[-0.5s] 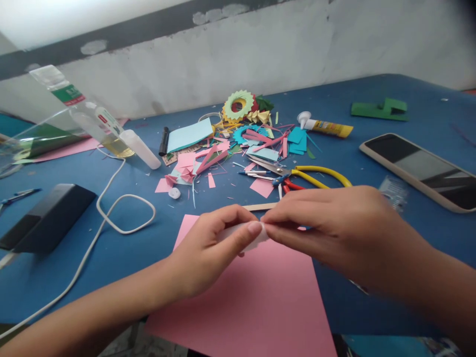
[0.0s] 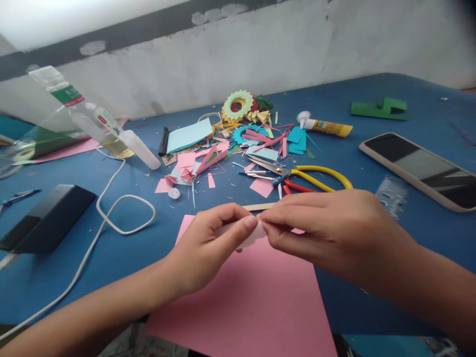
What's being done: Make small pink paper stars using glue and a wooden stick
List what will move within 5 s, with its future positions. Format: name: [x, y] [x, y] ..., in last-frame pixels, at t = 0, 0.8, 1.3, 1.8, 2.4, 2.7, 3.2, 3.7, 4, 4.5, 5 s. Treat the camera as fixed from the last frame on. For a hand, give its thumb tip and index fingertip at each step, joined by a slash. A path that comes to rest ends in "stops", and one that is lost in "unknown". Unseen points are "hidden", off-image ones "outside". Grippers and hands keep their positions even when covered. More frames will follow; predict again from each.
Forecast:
small white glue bottle with yellow label: [241, 234] [240, 233] [235, 242] [238, 246] [241, 245] [239, 241] [236, 238] [234, 245] [219, 253] [217, 264] [221, 269]
left hand: [256, 218]/[256, 237] [252, 210]/[251, 232] [246, 206]/[253, 243] [265, 230]/[256, 238] [270, 230]/[261, 242] [263, 224]/[255, 234] [250, 213]/[257, 236] [250, 213]/[265, 245] [245, 207]/[248, 247] [247, 213]/[234, 271] [244, 217]/[234, 267]
right hand: [268, 222]/[273, 238] [282, 219]/[280, 233] [268, 226]/[263, 233] [268, 224]/[263, 232] [277, 234]/[262, 242] [272, 228]/[261, 233] [273, 215]/[266, 225] [265, 229]/[244, 229] [262, 222]/[264, 238] [250, 239]/[256, 260] [253, 241]/[254, 264]

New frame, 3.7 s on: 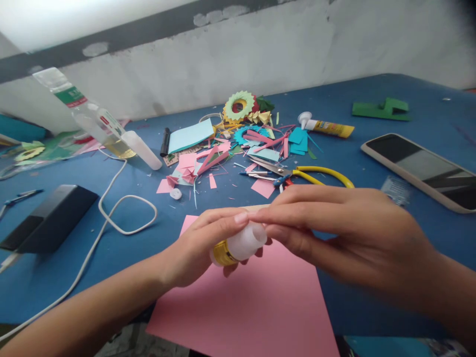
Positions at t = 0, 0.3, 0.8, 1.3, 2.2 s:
small white glue bottle with yellow label: [238, 245] [224, 253] [222, 264] [225, 269] [231, 261]
left hand: [254, 214]/[269, 246] [249, 208]/[252, 247] [251, 214]/[238, 271] [248, 217]/[238, 268] [251, 220]/[242, 259]
right hand: [269, 230]/[248, 230] [266, 223]/[269, 239] [254, 240]/[261, 260] [257, 241]/[258, 264] [258, 291]/[253, 272]

